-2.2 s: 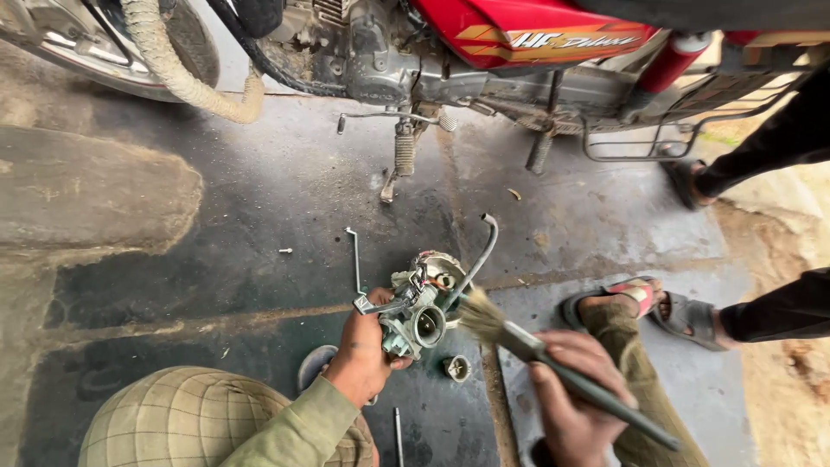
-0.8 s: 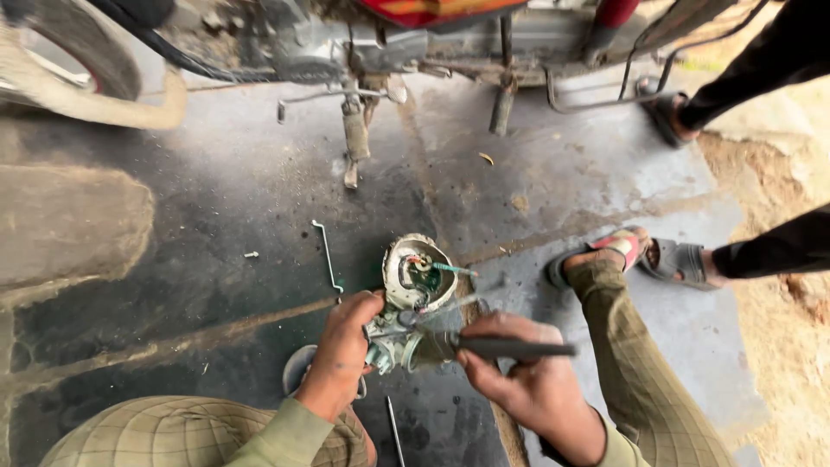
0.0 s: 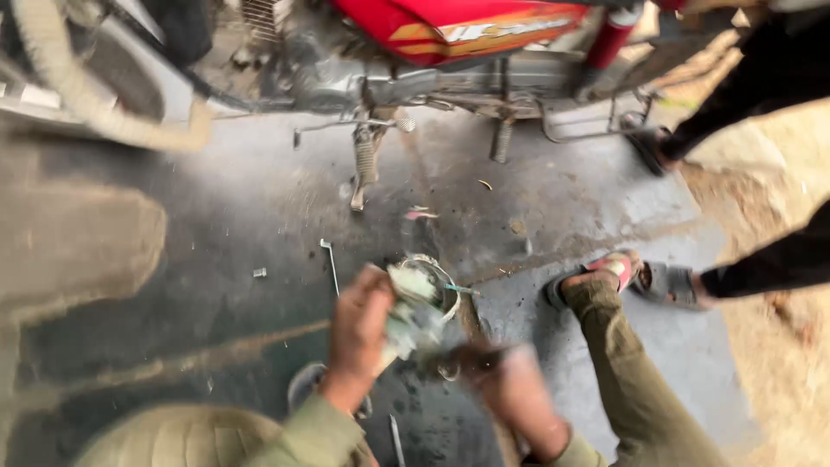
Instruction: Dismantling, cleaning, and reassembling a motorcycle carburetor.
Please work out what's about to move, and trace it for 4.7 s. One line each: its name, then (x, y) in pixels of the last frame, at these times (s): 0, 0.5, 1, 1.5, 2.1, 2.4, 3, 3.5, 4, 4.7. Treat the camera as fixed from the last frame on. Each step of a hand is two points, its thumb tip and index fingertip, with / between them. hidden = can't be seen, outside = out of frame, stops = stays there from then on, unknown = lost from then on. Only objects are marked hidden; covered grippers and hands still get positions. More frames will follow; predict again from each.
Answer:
metal carburetor with hose: (410, 318) (407, 297) (414, 305) (405, 298) (403, 302) (404, 294) (409, 308) (405, 306) (399, 301) (408, 280)
dark-handled paintbrush: (469, 359) (567, 330) (490, 326) (508, 370) (503, 320) (499, 321) (507, 349) (534, 353) (551, 362) (553, 347)
left hand: (389, 289)/(407, 290) (384, 266)/(406, 261) (394, 276)/(407, 274) (397, 286)/(404, 277) (386, 273)/(399, 281) (384, 269)/(402, 276) (393, 282)/(407, 291) (388, 279)/(406, 291) (376, 274)/(411, 274) (379, 256)/(422, 253)
right hand: (453, 380)/(450, 367) (538, 327)/(544, 309) (458, 342)/(462, 329) (486, 362)/(500, 341) (466, 320)/(472, 303) (465, 322)/(473, 303) (482, 350)/(497, 336) (513, 350)/(532, 340) (571, 356)/(557, 350) (555, 339)/(539, 333)

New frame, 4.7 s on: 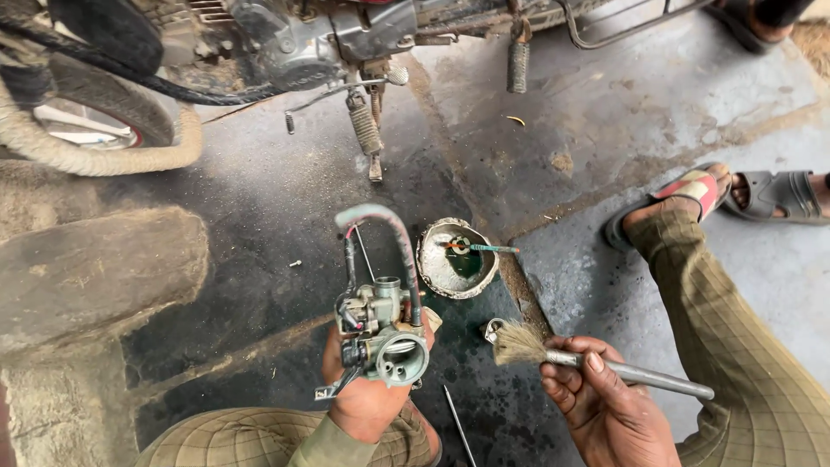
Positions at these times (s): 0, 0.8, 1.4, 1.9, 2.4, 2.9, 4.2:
metal carburetor with hose: (383, 335) (367, 318) (380, 357) (370, 348) (393, 358) (405, 351) (399, 359)
dark-handled paintbrush: (597, 366) (532, 409) (510, 404) (534, 354) outside outside outside
left hand: (341, 313)/(397, 295) (338, 312)/(366, 296) (379, 350)/(377, 343) (331, 327)/(352, 318) (364, 334)/(383, 325) (368, 330)/(389, 322) (369, 338)/(391, 344)
right hand: (598, 355)/(577, 346) (491, 407)/(497, 368) (456, 403)/(467, 367) (537, 352)/(527, 316) (423, 439)/(424, 420) (431, 417)/(430, 402) (438, 435)/(447, 406)

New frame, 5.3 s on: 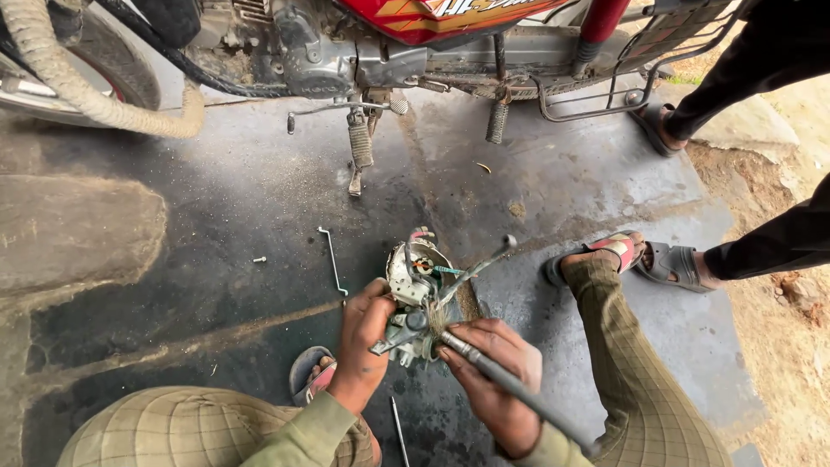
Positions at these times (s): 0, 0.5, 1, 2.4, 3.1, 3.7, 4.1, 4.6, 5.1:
metal carburetor with hose: (412, 318) (410, 329) (405, 330) (351, 295) (361, 284) (390, 298) (395, 309) (385, 305) (395, 311)
dark-handled paintbrush: (503, 379) (493, 381) (488, 362) (464, 278) (473, 249) (483, 307) (483, 315) (476, 324) (508, 307)
left hand: (388, 300)/(404, 307) (385, 305)/(392, 317) (378, 305)/(386, 314) (326, 280)/(344, 277) (336, 263)/(363, 263) (366, 277)/(388, 281) (371, 279)/(389, 288) (361, 280)/(381, 286) (372, 290)/(379, 294)
right hand: (436, 356)/(447, 332) (444, 354)/(455, 335) (447, 363)/(451, 342) (458, 277)/(466, 275) (465, 257)/(465, 250) (459, 314)/(463, 298) (469, 314)/(475, 298) (466, 326)/(474, 309) (470, 319)/(475, 304)

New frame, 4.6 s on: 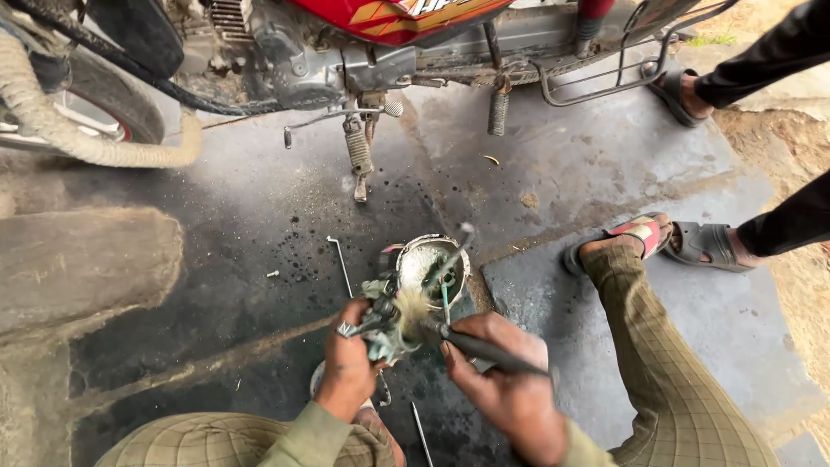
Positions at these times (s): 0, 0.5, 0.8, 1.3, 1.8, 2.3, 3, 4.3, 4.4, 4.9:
metal carburetor with hose: (386, 323) (396, 329) (386, 328) (386, 327) (398, 331) (375, 319) (351, 299) (378, 304) (378, 302) (360, 313)
dark-handled paintbrush: (469, 344) (507, 321) (509, 345) (467, 393) (462, 372) (517, 319) (439, 266) (457, 368) (451, 357) (476, 291)
left hand: (361, 300)/(380, 304) (371, 311)/(380, 313) (367, 318)/(378, 307) (374, 312)/(379, 307) (374, 307)/(380, 311) (352, 300)/(364, 293) (322, 280)/(339, 274) (348, 289)/(367, 300) (347, 289)/(366, 300) (329, 296)/(355, 299)
right hand: (459, 347)/(466, 329) (467, 336)/(472, 320) (479, 362)/(482, 345) (452, 388)/(444, 360) (460, 372)/(459, 355) (499, 318)/(506, 311) (434, 266)/(436, 259) (448, 360)/(455, 340) (451, 364)/(456, 342) (484, 290)/(478, 284)

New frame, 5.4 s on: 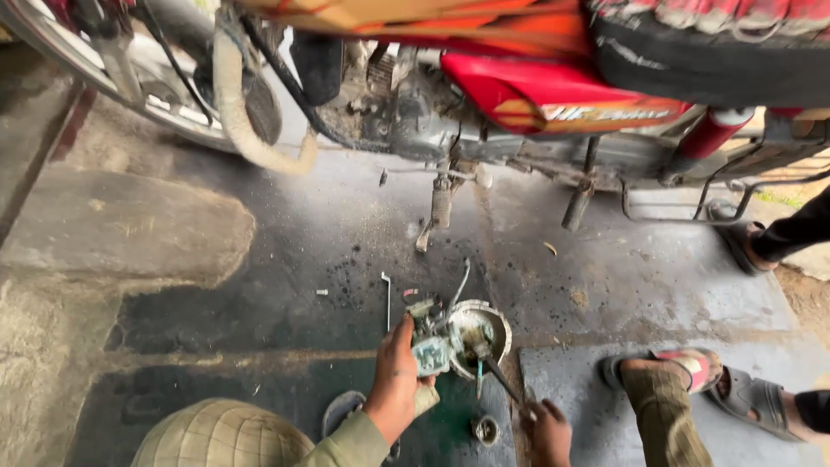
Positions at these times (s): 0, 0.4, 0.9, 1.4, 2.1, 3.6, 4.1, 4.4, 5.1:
metal carburetor with hose: (428, 341) (468, 358) (513, 355) (497, 333) (523, 352) stops
dark-handled paintbrush: (498, 372) (521, 366) hidden hidden (571, 383) stops
small cream plastic bottle: (424, 398) (424, 398) (436, 397) (447, 395) (455, 345) (528, 436) (585, 389) (589, 331) (663, 299)
left hand: (406, 315)/(429, 324) (445, 335)/(460, 344) (487, 379)/(470, 360) (446, 418)/(433, 385) (468, 358)/(461, 347) (526, 454)/(501, 397) (627, 435)/(584, 345) (512, 271)/(545, 293) outside
right hand: (533, 403)/(537, 397) (546, 403)/(535, 387) (504, 361)/(515, 343) (487, 322)/(504, 332) (520, 355)/(536, 349) outside/(561, 409) (582, 418)/(581, 358) (601, 399)/(628, 339) (660, 368)/(671, 301)

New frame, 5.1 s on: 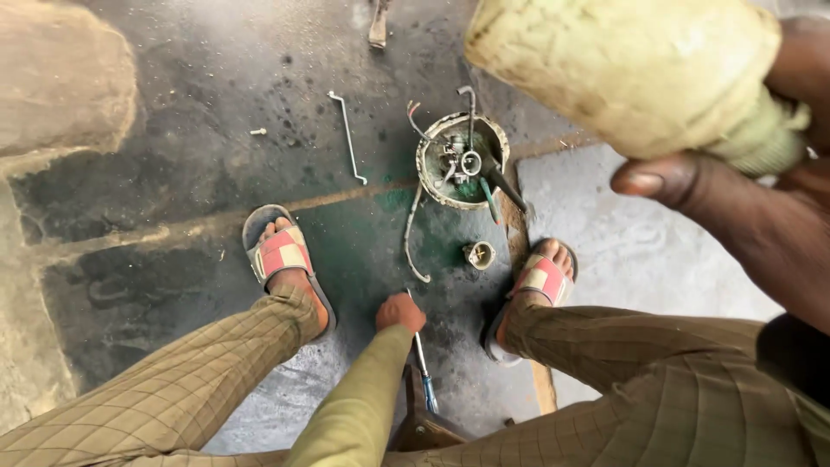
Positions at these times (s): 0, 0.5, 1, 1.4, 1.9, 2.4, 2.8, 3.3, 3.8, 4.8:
small cream plastic bottle: (635, 71) (749, 40) (648, 54) (548, 94) (497, 121) (409, 160) (399, 99) (403, 67) outside outside
blue-handled screwdriver: (421, 361) (434, 230) stops
left hand: (415, 308)/(409, 305) (411, 273)/(393, 268) (455, 261)/(437, 243) (456, 190)/(438, 161) (473, 156)/(448, 103) (416, 184)/(411, 131) (424, 130)/(387, 86) (432, 70)/(398, 42) outside outside
right hand: (619, 184)/(646, 69) (714, 158)/(726, 40) (651, 123)/(659, 66) (561, 138)/(566, 98) (516, 142)/(530, 97) (473, 172)/(473, 134) (504, 196)/(496, 185) (434, 112)/(430, 57) outside outside

